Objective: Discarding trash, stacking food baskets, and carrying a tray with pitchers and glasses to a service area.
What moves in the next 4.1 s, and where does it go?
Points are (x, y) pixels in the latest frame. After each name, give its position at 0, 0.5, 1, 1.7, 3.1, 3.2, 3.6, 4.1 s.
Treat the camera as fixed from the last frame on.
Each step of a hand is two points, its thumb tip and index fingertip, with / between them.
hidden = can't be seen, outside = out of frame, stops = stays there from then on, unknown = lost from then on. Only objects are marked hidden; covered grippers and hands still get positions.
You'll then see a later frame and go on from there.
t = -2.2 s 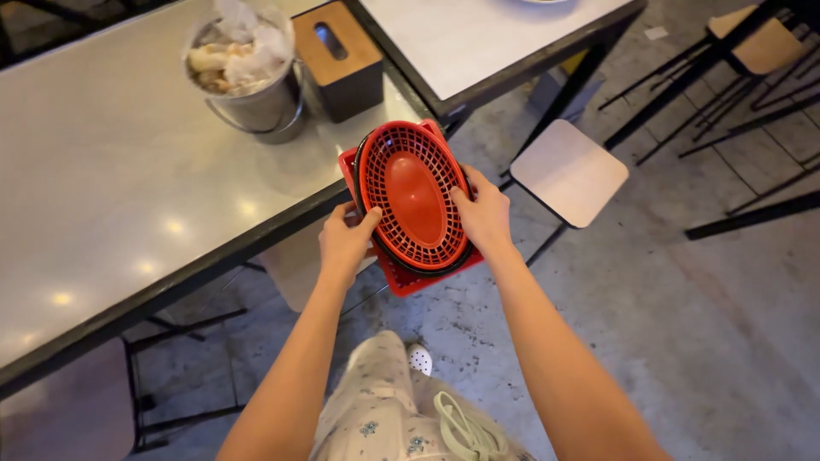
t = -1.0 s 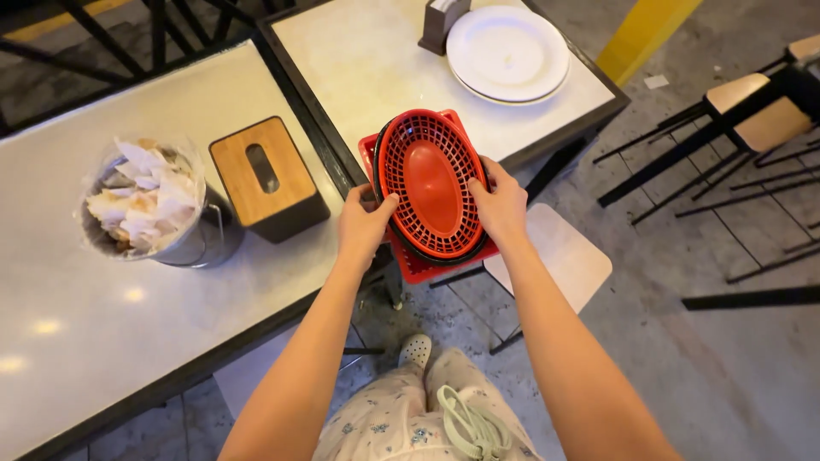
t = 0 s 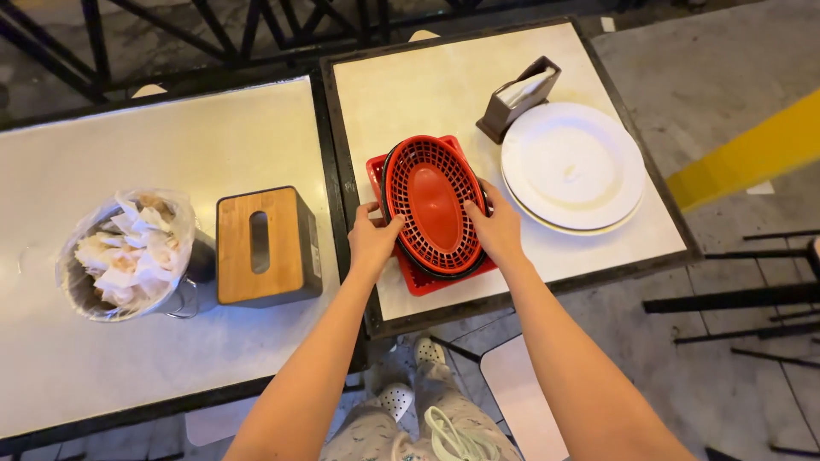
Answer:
dark brown napkin holder with napkins: (519, 99) (519, 99) (529, 91) (503, 83) (227, 224) (227, 223) (240, 225) (240, 225)
left hand: (402, 216)/(377, 204) (463, 150)/(427, 108) (491, 77)/(481, 86) (482, 63)/(482, 82) (166, 269)/(196, 237) (162, 271)/(192, 240) (223, 283)/(210, 265) (397, 188)/(371, 163)
right hand: (467, 203)/(480, 178) (513, 140)/(540, 113) (516, 101)/(534, 100) (503, 91)/(505, 90) (223, 290)/(244, 230) (222, 287)/(244, 231) (281, 218)/(293, 181) (439, 177)/(475, 148)

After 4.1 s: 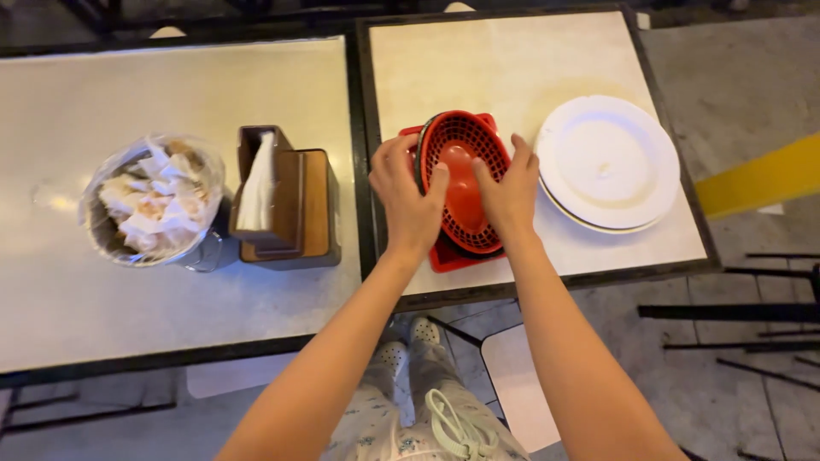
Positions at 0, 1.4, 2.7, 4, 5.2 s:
stack of white plates: (607, 164) (607, 164) (568, 190) (536, 150) (536, 150)
left hand: (441, 167)/(417, 138) (562, 144)/(543, 104) (575, 171)/(560, 136) (684, 361)/(685, 319) outside
right hand: (478, 162)/(518, 136) (623, 185)/(679, 173) (633, 234)/(669, 223) (778, 448)/outside outside

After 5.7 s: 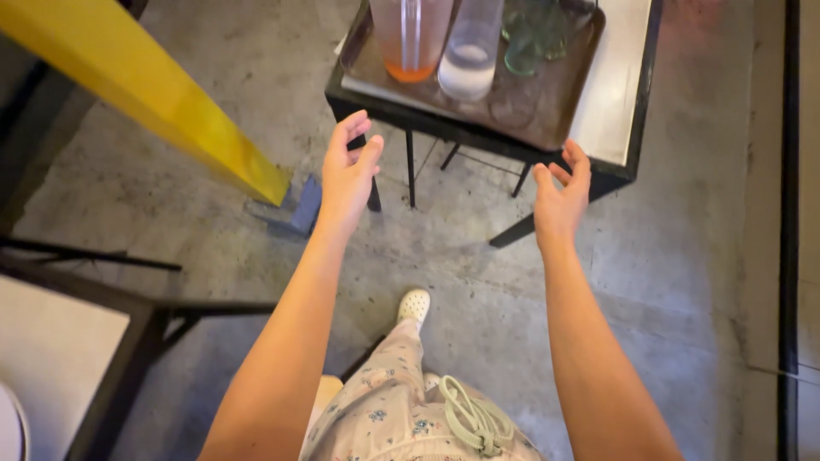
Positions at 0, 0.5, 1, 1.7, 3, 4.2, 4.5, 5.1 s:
brown serving tray with pitchers and glasses: (471, 67) (471, 67) (471, 67) (464, 90) (450, 96) (451, 91) (453, 89) (459, 95)
left hand: (378, 140)/(363, 115) (347, 66)/(339, 46) (346, 60)/(341, 47) (362, 64)/(350, 70) (347, 94)/(338, 91) (342, 81)/(335, 77) (346, 81)/(335, 80) (349, 86)/(341, 96)
right hand: (539, 167)/(569, 141) (555, 133)/(588, 104) (571, 115)/(593, 88) (557, 136)/(581, 122) (561, 144)/(573, 135) (555, 132)/(566, 123) (556, 128)/(569, 119) (561, 133)/(573, 122)

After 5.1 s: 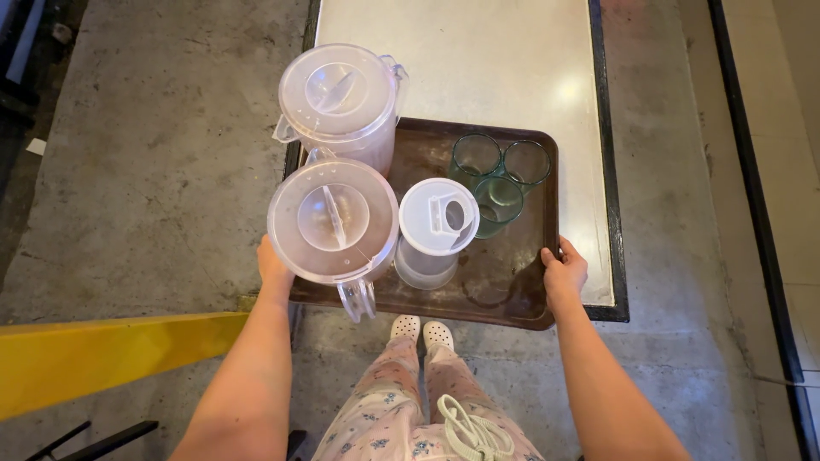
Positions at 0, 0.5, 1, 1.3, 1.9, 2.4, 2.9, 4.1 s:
brown serving tray with pitchers and glasses: (424, 223) (427, 216) (430, 203) (429, 203) (432, 206) (435, 204) (433, 206) (424, 223)
left hand: (297, 230)/(289, 236) (294, 227)/(287, 235) (294, 210)/(284, 207) (290, 210)/(282, 207) (294, 226)/(283, 218) (299, 226)/(280, 216) (295, 223)/(280, 213) (296, 206)/(291, 193)
right hand: (542, 250)/(553, 234) (550, 247)/(561, 229) (559, 236)/(572, 216) (559, 235)/(571, 215) (565, 236)/(576, 215) (572, 232)/(583, 211) (571, 233)/(583, 211) (556, 294)/(580, 278)

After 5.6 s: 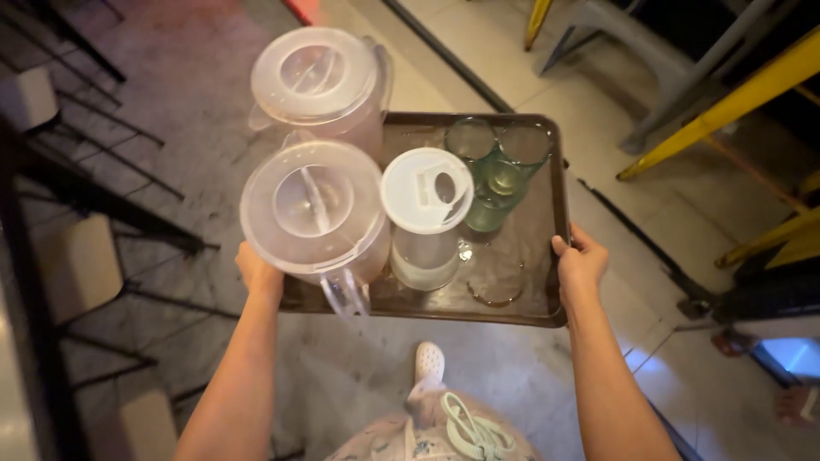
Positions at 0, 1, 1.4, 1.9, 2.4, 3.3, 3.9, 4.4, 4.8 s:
brown serving tray with pitchers and glasses: (420, 218) (427, 216) (436, 220) (431, 222) (473, 223) (561, 216) (601, 209) (663, 203) (689, 193)
left hand: (277, 228)/(269, 241) (282, 190)/(280, 197) (296, 183)/(294, 190) (295, 180)/(289, 192) (329, 169)/(323, 164) (417, 146)/(403, 149) (456, 121)/(451, 122) (525, 109)/(509, 127) (551, 99)/(534, 112)
right hand: (556, 236)/(566, 218) (568, 273)/(586, 257) (575, 292)/(597, 275) (574, 295)/(597, 278) (620, 306)/(646, 291) (711, 324)/(747, 315) (775, 329)/outside outside outside

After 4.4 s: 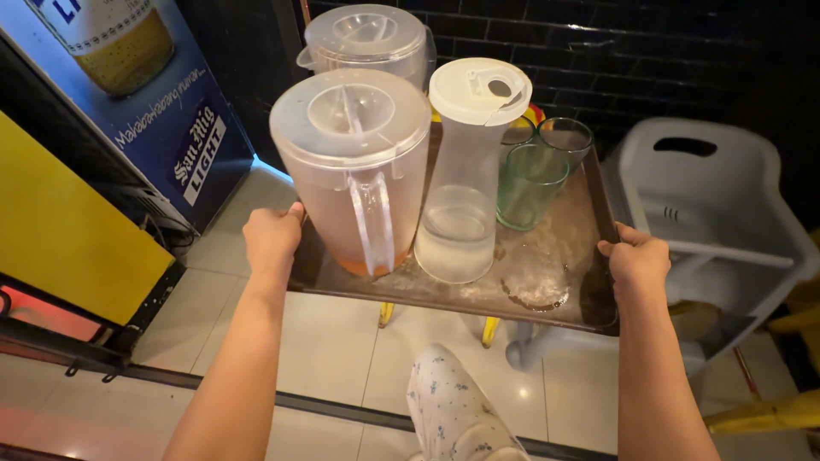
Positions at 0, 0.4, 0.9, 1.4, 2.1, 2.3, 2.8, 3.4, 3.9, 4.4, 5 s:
brown serving tray with pitchers and glasses: (451, 223) (462, 205) (464, 202) (467, 200) (468, 200) (468, 199) (472, 188) (463, 162) (552, 130) stops
left hand: (299, 203)/(296, 224) (318, 185)/(312, 200) (325, 183)/(318, 194) (332, 181)/(324, 193) (339, 185)/(329, 191) (341, 184)/(334, 192) (343, 181)/(336, 190) (354, 175)/(329, 167) (363, 174)/(338, 159) (538, 242)/(525, 212) (774, 385)/(743, 349)
right hand: (602, 246)/(618, 223) (607, 234)/(626, 213) (595, 231)/(610, 213) (603, 230)/(615, 213) (599, 226)/(615, 211) (600, 226)/(614, 210) (601, 215)/(622, 200) (595, 192)/(603, 174) (577, 206)/(576, 185) (726, 315)/(745, 302) outside

